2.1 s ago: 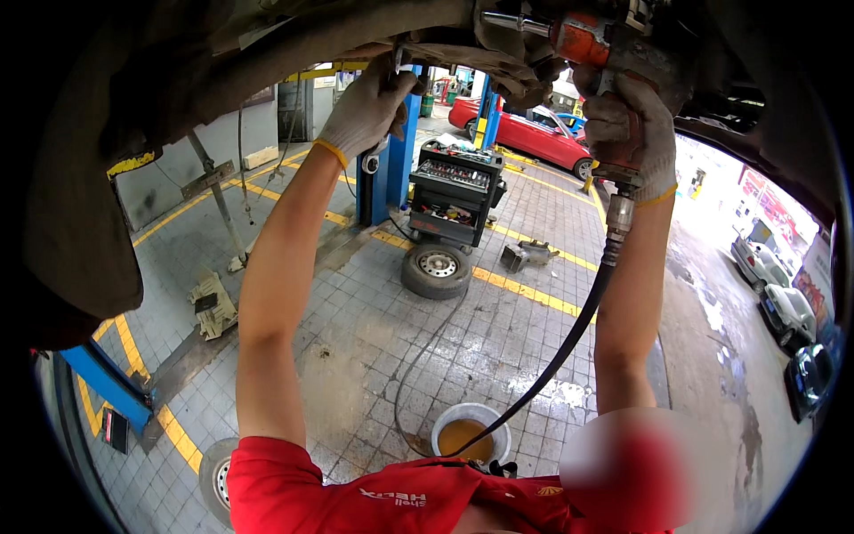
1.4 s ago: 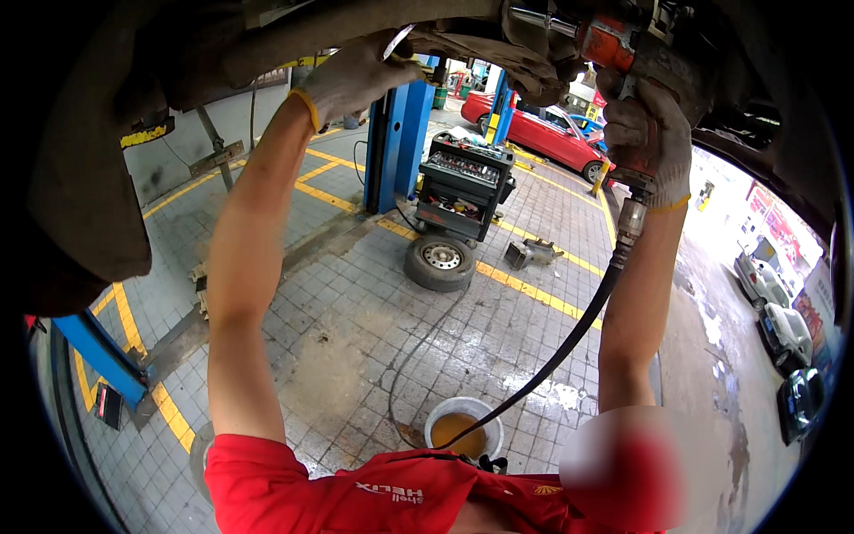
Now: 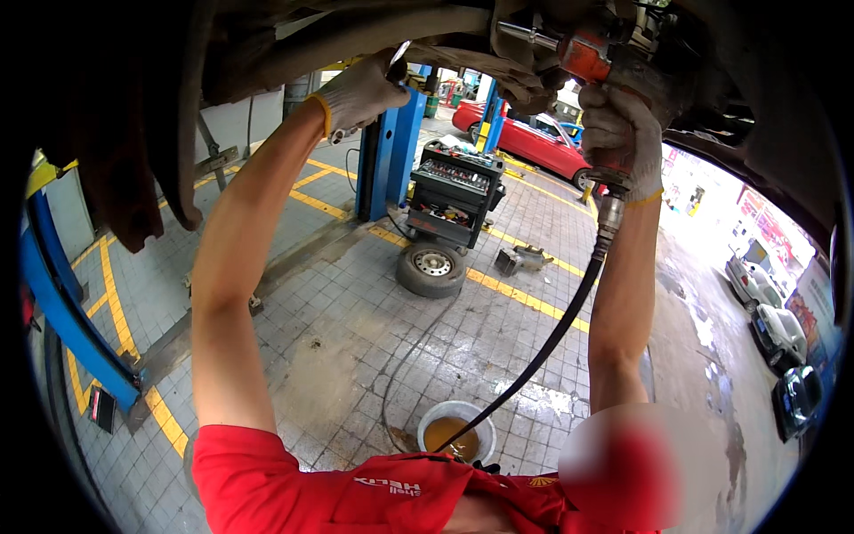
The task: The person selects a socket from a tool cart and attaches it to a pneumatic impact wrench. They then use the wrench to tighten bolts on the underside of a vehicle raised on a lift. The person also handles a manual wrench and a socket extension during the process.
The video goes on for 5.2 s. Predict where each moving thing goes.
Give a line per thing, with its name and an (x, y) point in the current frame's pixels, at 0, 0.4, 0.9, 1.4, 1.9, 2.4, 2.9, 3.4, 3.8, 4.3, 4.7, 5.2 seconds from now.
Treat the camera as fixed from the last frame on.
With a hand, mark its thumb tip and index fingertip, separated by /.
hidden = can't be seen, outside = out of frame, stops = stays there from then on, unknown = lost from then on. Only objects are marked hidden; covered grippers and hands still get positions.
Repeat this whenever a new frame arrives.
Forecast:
orange pneumatic impact wrench: (614, 77) (616, 70) (617, 69) (616, 72) (616, 71) (620, 68) (619, 63) (627, 69) (629, 69) (639, 75) (661, 82) (661, 198)
silver ring spanner: (376, 87) (367, 83) (378, 109) (386, 117) (402, 139) (419, 138) (559, 146) (564, 151) (567, 149) (563, 159) (576, 143) (555, 193)
long brass-colored bolt: hidden hidden hidden hidden hidden hidden hidden hidden hidden (503, 27) (520, 29) (566, 71)
left hand: (401, 100)/(397, 79) (412, 54)/(396, 81) (416, 31)/(419, 58) (410, 25)/(424, 51) (429, 38)/(434, 68) (435, 30)/(446, 55) (538, 14)/(549, 49) (550, 16)/(557, 56) (551, 19)/(562, 51) (544, 18)/(563, 53) (520, 12)/(561, 39) (597, 80)/(584, 102)
right hand: (613, 88)/(598, 81) (618, 77)/(587, 75) (622, 73)/(597, 66) (621, 75)/(590, 66) (621, 80)/(581, 65) (616, 78)/(583, 66) (620, 77)/(587, 63) (630, 82)/(590, 66) (627, 77)/(591, 65) (639, 84)/(601, 71) (660, 94)/(615, 75) (668, 218)/(642, 174)

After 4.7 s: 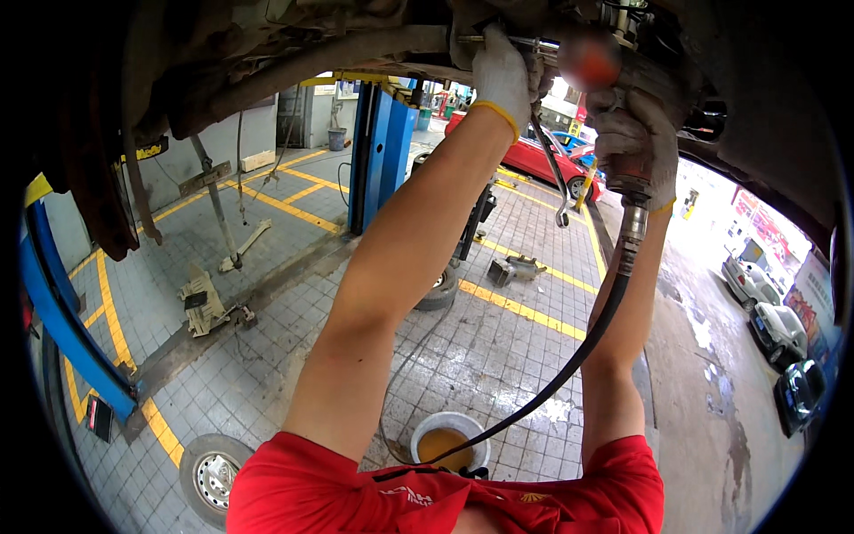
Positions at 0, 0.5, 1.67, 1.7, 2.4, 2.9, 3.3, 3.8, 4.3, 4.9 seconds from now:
orange pneumatic impact wrench: (630, 80) (636, 201) (548, 477) (557, 488) outside outside outside outside outside outside
silver ring spanner: (547, 150) (524, 201) (428, 458) (432, 478) hidden hidden (223, 482) (249, 523) (247, 525) (251, 519)
long brass-colored bolt: (486, 39) (530, 77) (412, 346) (422, 378) outside outside outside outside outside outside
left hand: (485, 22)/(527, 46) (561, 83)/(551, 107) (432, 351)/(465, 366) (444, 386)/(473, 395) outside outside (259, 447)/(258, 461) (260, 483)/(268, 491) (257, 496)/(268, 497) (276, 486)/(288, 477)
right hand: (628, 92)/(582, 78) (643, 220)/(615, 177) (557, 506)/(524, 452) (561, 519)/(533, 465) outside outside/(421, 528) outside/(432, 529) outside/(450, 532) outside/(438, 531) outside/(427, 524)

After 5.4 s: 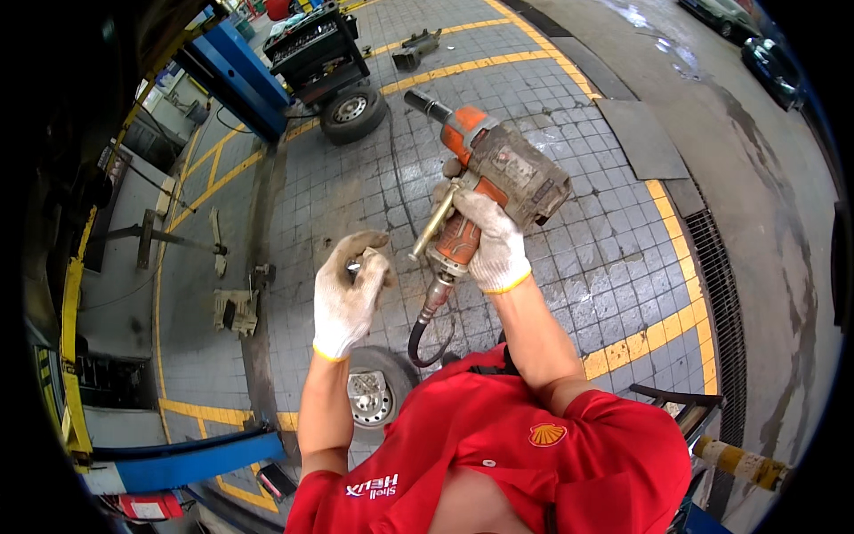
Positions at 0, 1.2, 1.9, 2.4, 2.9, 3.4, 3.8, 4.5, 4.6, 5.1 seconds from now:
orange pneumatic impact wrench: (494, 163) (493, 185) stops
silver ring spanner: (355, 270) (358, 271) (365, 283) (362, 276) (362, 281) (369, 283) (367, 276) stops
long brass-colored bolt: (435, 220) (419, 225) stops
small metal nut: (370, 252) (383, 245) (397, 250) (391, 244) (393, 248) (398, 247) stops
left hand: (381, 259)/(381, 241) (381, 249)/(374, 242) (393, 264)/(383, 242) (394, 253)/(379, 240) (397, 259)/(381, 243) (393, 263)/(382, 244) (397, 248)/(378, 234) (405, 267)/(387, 238) (402, 256)/(377, 225) (395, 253)/(367, 219)
right hand: (461, 195)/(456, 168) (450, 211)/(465, 175) (453, 208)/(469, 175) (458, 205)/(469, 174) (451, 209)/(468, 177) stops

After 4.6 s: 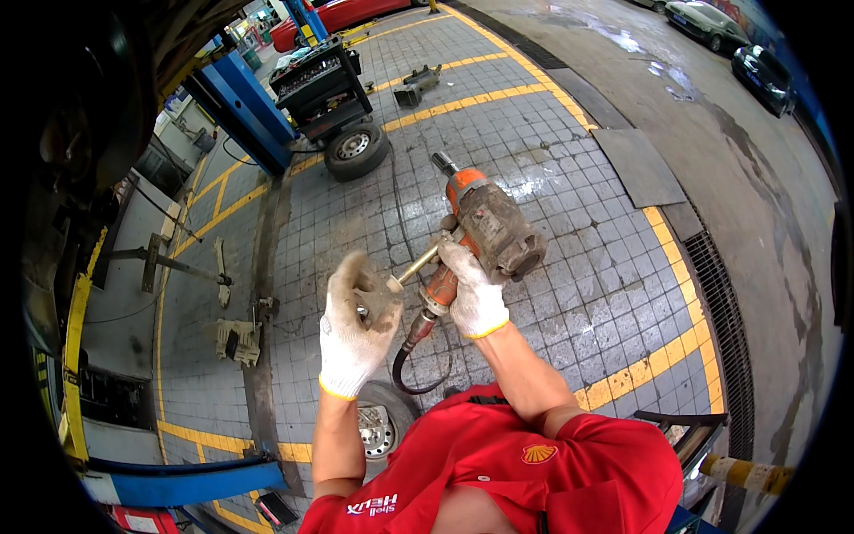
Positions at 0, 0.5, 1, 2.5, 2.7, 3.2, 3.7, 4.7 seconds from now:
orange pneumatic impact wrench: (484, 227) (485, 225) (481, 228) (431, 230) (405, 263) (359, 287) (317, 253) (307, 141)
silver ring spanner: (363, 314) (363, 309) hidden hidden (430, 458) (399, 462) (408, 460) hidden
long brass-colored bolt: (416, 266) (418, 265) (414, 268) (387, 415) (393, 435) (378, 440) (381, 444) hidden
left hand: (396, 295)/(372, 266) (389, 292)/(363, 260) (394, 290)/(376, 274) (384, 416)/(389, 425) (385, 431)/(393, 441) (375, 431)/(384, 441) (380, 439)/(386, 444) (332, 372)/(337, 377)
right hand: (445, 248)/(456, 220) (443, 250)/(455, 223) (441, 253)/(452, 223) (449, 239)/(424, 246) (424, 265)/(407, 284) (365, 293)/(369, 305) (324, 260)/(324, 273) (309, 142)/(303, 155)

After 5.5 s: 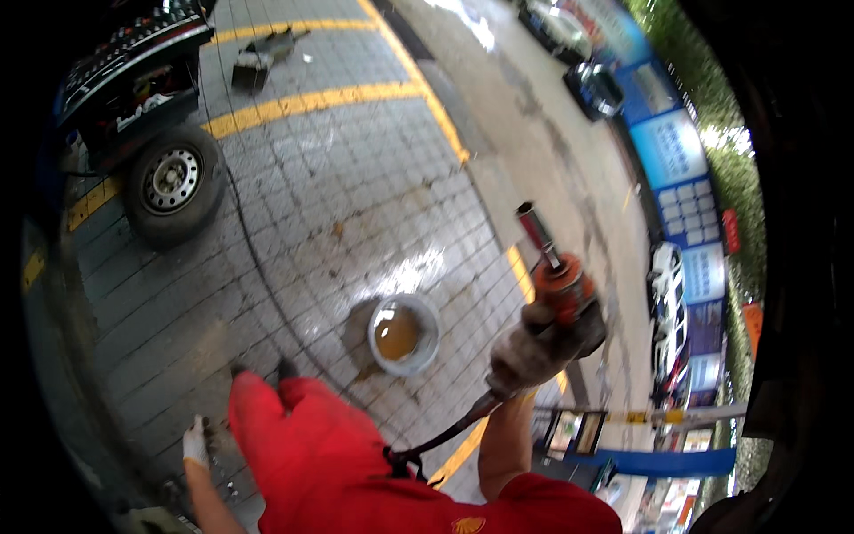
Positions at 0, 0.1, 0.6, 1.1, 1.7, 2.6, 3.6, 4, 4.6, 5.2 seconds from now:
orange pneumatic impact wrench: (566, 302) (565, 286) (559, 297) (564, 231) (545, 131) (561, 80) (633, 135) (705, 114) (771, 116) (801, 144)
silver ring spanner: (219, 461) (199, 452) (170, 205) (413, 131) (529, 124) (639, 105) (579, 115) (535, 92) outside hidden
left hand: (197, 414)/(205, 420) (185, 403)/(194, 413) (207, 171)/(200, 183) (435, 125)/(431, 140) (538, 125)/(546, 144) (608, 86)/(634, 111) (558, 102)/(591, 133) (666, 99)/(682, 125) (742, 108)/(753, 135) (785, 128)/(777, 179)
right hand: (581, 334)/(543, 303) (584, 318)/(545, 292) (569, 326)/(555, 282) (562, 234)/(552, 228) (537, 106)/(538, 150) (560, 92)/(571, 106) (575, 85)/(596, 158) (540, 97)/(510, 140) (508, 23)/(490, 77) unknown

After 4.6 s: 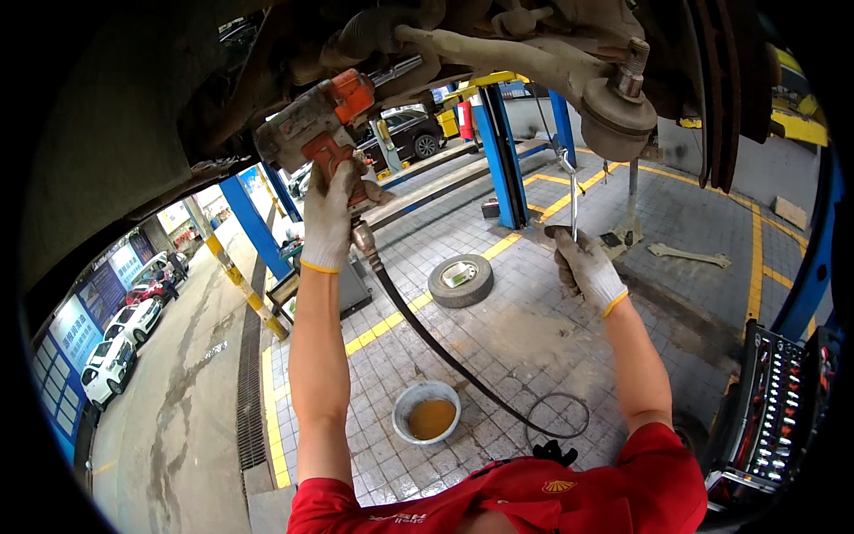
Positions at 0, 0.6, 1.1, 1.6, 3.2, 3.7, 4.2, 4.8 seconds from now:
orange pneumatic impact wrench: (315, 125) (305, 97) (298, 95) (305, 97) (297, 99) (303, 102) (310, 99) (314, 98)
silver ring spanner: (574, 207) (554, 145) (537, 125) (519, 105) (508, 80) (490, 95) (498, 92) (517, 84)
left hand: (345, 161)/(348, 157) (332, 113)/(309, 143) (344, 119)/(317, 142) (357, 116)/(323, 145) (349, 119)/(312, 142) (350, 122)/(310, 143) (360, 120)/(319, 152) (365, 118)/(331, 152)
right hand: (559, 232)/(551, 239) (558, 156)/(562, 150) (528, 138)/(530, 125) (517, 124)/(516, 112) (511, 94)/(507, 77) (484, 107)/(487, 100) (493, 108)/(495, 113) (519, 99)/(531, 99)

